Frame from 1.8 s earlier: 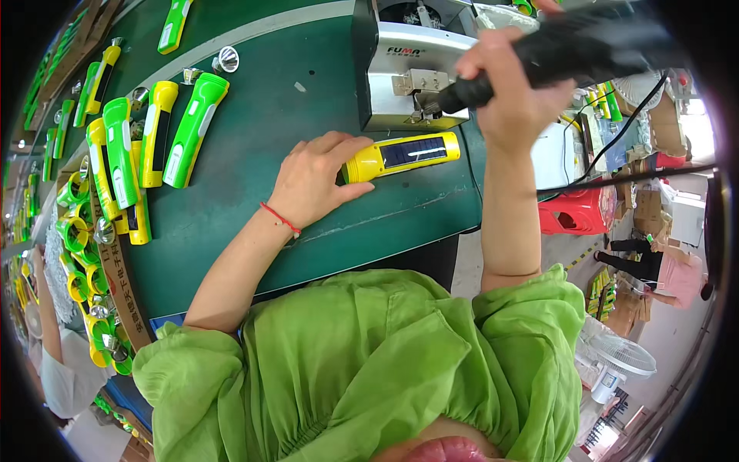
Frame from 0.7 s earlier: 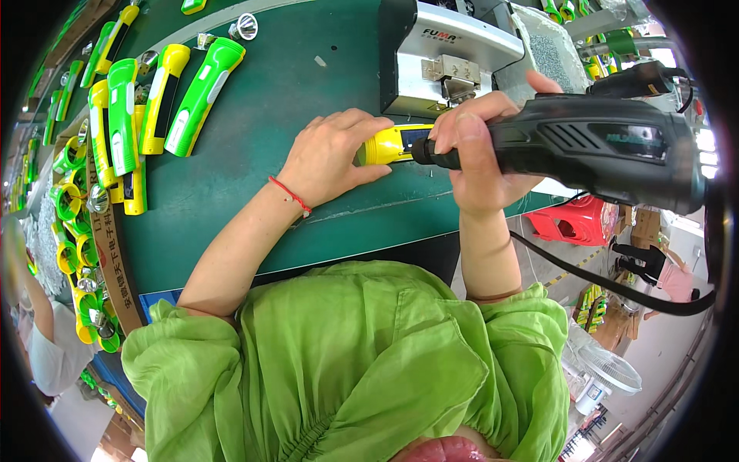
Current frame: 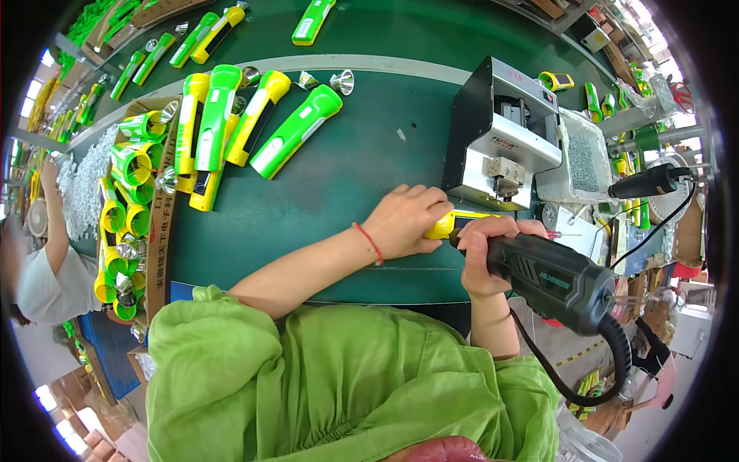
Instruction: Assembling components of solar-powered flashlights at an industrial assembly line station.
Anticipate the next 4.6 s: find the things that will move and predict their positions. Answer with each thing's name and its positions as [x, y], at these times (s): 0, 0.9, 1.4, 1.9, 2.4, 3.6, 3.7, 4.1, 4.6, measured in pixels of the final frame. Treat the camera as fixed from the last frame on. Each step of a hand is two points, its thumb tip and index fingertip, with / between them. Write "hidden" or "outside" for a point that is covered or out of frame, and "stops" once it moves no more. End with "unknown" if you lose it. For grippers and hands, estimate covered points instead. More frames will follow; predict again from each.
black electric screwdriver: [538, 271] [601, 242] [635, 224] [617, 188] [602, 196] [572, 181] [571, 178] [610, 228] [595, 178]
yellow and green solar flashlight: [462, 224] [397, 21] [397, 21] [397, 21] hidden hidden hidden hidden hidden
yellow and green solar flashlight: [313, 20] [317, 13] [310, 27] [429, 209] [430, 225] [425, 219] [425, 219] [426, 226] [427, 230]
left hand: [438, 241]/[451, 211] [322, 37]/[305, 22] outside [441, 236]/[464, 197] [446, 246]/[453, 215] [446, 243]/[449, 208] [446, 243]/[449, 209] [442, 251]/[450, 217] [391, 245]/[409, 208]
right hand: [470, 236]/[500, 220] [582, 229]/[613, 197] [615, 221]/[643, 163] [580, 158]/[614, 144] [575, 176]/[587, 146] [503, 169]/[527, 149] [502, 170]/[526, 150] [608, 202]/[616, 174] [585, 154]/[600, 125]

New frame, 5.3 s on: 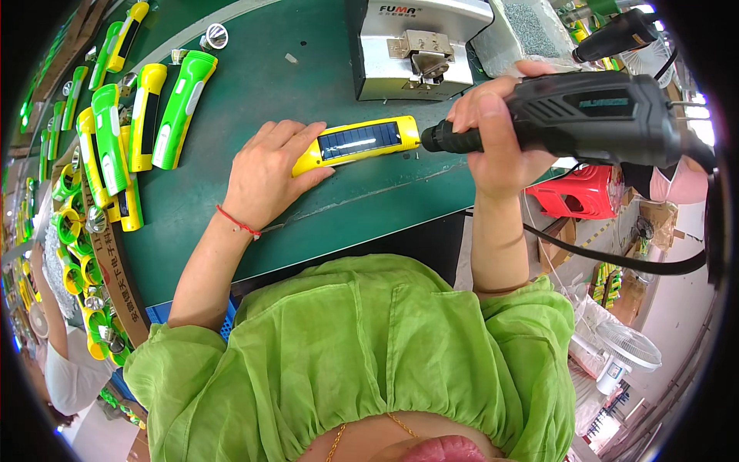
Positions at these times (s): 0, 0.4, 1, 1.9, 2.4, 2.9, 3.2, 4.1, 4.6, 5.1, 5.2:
black electric screwdriver: [560, 118] [544, 130] [601, 85] [499, 7] [489, 7] [487, 8] [480, 9] [499, 16] [570, 20] [535, 98] [525, 98]
yellow and green solar flashlight: [350, 144] [347, 145] [366, 134] [389, 123] [391, 124] [398, 124] [394, 125] [395, 126] [372, 123] stops
left hand: [318, 171]/[323, 127] [319, 177]/[323, 127] [314, 172]/[322, 124] [362, 160]/[356, 113] [364, 161]/[358, 113] [365, 158]/[358, 111] [364, 160]/[359, 111] [353, 156]/[346, 112] [329, 159]/[329, 113] [342, 151]/[344, 106] [342, 152]/[344, 107]
right hand: [478, 96]/[515, 63] [460, 110]/[500, 70] [583, 57]/[590, 14] [424, 12]/outside [387, 30]/outside [378, 38]/outside [370, 46]/outside [393, 32]/outside outside [419, 77]/[479, 8] [403, 83]/[463, 13]

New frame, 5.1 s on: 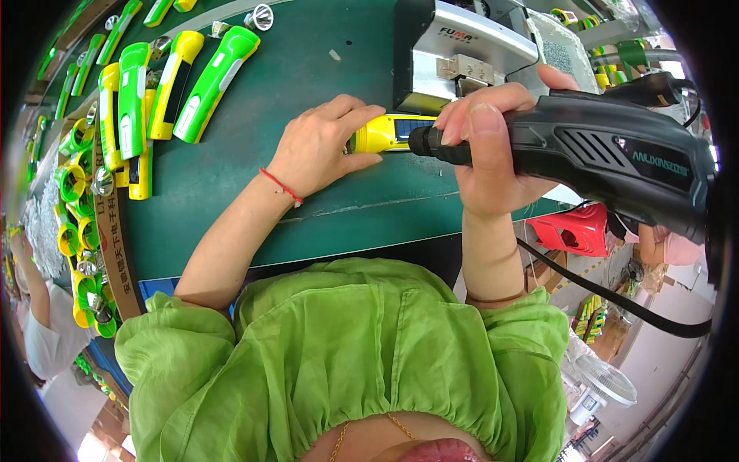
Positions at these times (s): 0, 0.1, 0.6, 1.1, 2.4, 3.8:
black electric screwdriver: [572, 148] [563, 145] [540, 175] [520, 193] [570, 154] [559, 63]
yellow and green solar flashlight: [410, 133] [405, 134] [401, 133] [403, 137] outside outside
yellow and green solar flashlight: outside outside outside outside outside [344, 153]
left hand: [371, 156]/[381, 113] [370, 157]/[381, 114] [371, 161]/[380, 114] [378, 172]/[387, 124] [295, 10]/[268, 5] [399, 176]/[397, 139]
right hand: [478, 107]/[540, 57] [460, 108]/[525, 58] [420, 144]/[469, 103] [423, 161]/[486, 119] [507, 132]/[554, 100] [523, 38]/[540, 8]

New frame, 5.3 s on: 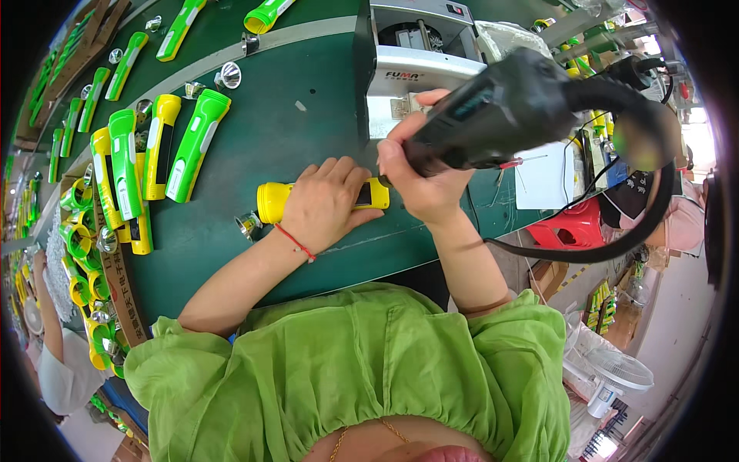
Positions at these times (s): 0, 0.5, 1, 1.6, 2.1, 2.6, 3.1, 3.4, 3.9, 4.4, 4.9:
black electric screwdriver: [479, 118] [560, 98] [544, 176] [511, 178] [578, 148] [536, 89] [499, 93] [497, 100] [486, 98] [566, 106] [535, 161]
yellow and green solar flashlight: [323, 199] [335, 187] [338, 181] [335, 187] [369, 185] [396, 178] [397, 181] [398, 183] [396, 184] [380, 174] [378, 174]
left hand: [379, 213]/[362, 180] [349, 211]/[342, 167] [317, 206]/[319, 167] [313, 213]/[315, 170] [326, 219]/[329, 173] [365, 209]/[357, 169] [371, 209]/[362, 167] [371, 211]/[361, 168] [371, 212]/[361, 169] [342, 207]/[340, 161] [345, 199]/[346, 159]
right hand: [392, 142]/[421, 107] [483, 78]/[496, 78] [453, 157]/[510, 104] [416, 167]/[457, 130] [537, 119]/[574, 75] [465, 87]/[474, 82] [395, 117]/[433, 67] [382, 126]/[420, 77] [384, 129]/[422, 78] [493, 82]/[549, 41] [438, 140]/[504, 71]

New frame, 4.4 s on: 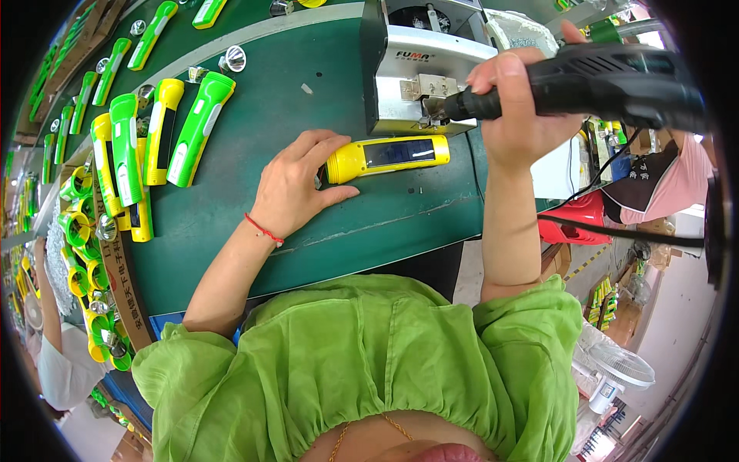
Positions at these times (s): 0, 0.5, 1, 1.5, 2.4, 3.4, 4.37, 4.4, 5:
black electric screwdriver: [577, 87] [550, 136] [505, 174] [482, 219] [566, 170] [574, 154] [569, 182] [570, 178] [573, 195]
yellow and green solar flashlight: [388, 156] [386, 157] [383, 156] [385, 161] [231, 44] outside outside outside [224, 14]
yellow and green solar flashlight: [210, 10] [210, 10] [210, 10] [210, 10] [210, 10] [212, 85] [292, 175] stops
left hand: [350, 190]/[347, 143] [352, 182]/[354, 140] [356, 182]/[355, 140] [356, 189]/[360, 146] [214, 78]/[196, 59] [221, 52]/[220, 14] outside outside [203, 105]/[201, 29]
right hand: [506, 60]/[558, 25] [453, 113]/[517, 48] [388, 148]/[438, 95] [370, 186]/[400, 146] [488, 156]/[544, 103] [494, 141]/[543, 95] [500, 167]/[549, 128] [501, 165]/[549, 126] [501, 190]/[555, 134]

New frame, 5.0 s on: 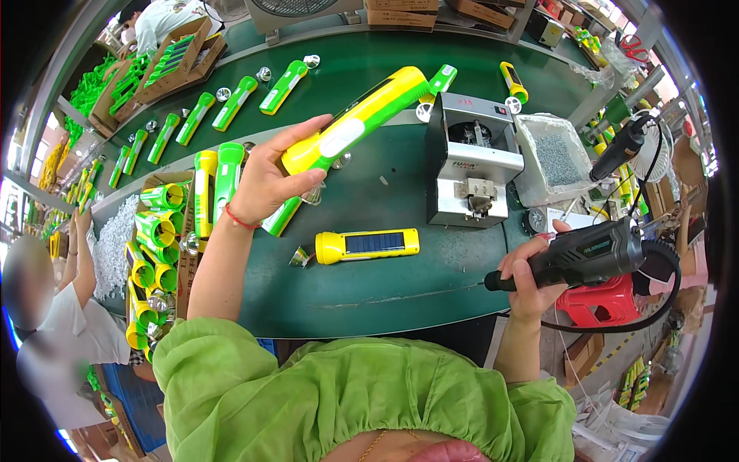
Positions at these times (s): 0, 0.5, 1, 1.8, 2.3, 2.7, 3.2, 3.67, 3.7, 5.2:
black electric screwdriver: [572, 259] [574, 270] [547, 284] [513, 294] [493, 334] [580, 294] [568, 274] [582, 252] [585, 248] [547, 190]
yellow and green solar flashlight: [356, 121] [412, 288] [417, 291] [414, 292] [412, 294] [367, 291] [364, 150] [416, 121] [416, 121] hidden
yellow and green solar flashlight: [366, 245] [366, 245] [366, 245] [366, 245] [366, 245] [366, 245] [366, 245] [373, 244] [377, 247] [408, 265]
left hand: [326, 176]/[328, 120] [372, 308]/[399, 287] [376, 308]/[403, 290] [396, 308]/[410, 275] [400, 309]/[415, 278] [351, 294]/[357, 260] [353, 158]/[344, 136] [388, 262]/[388, 231] [391, 266]/[393, 235] [432, 280]/[431, 254]
right hand: [518, 259]/[559, 217] [516, 263]/[562, 221] [491, 270]/[533, 243] [444, 286]/[493, 240] [421, 305]/[455, 275] [558, 284]/[594, 223] [514, 276]/[552, 234] [527, 247]/[566, 210] [531, 239]/[570, 203] [502, 194]/[528, 158]

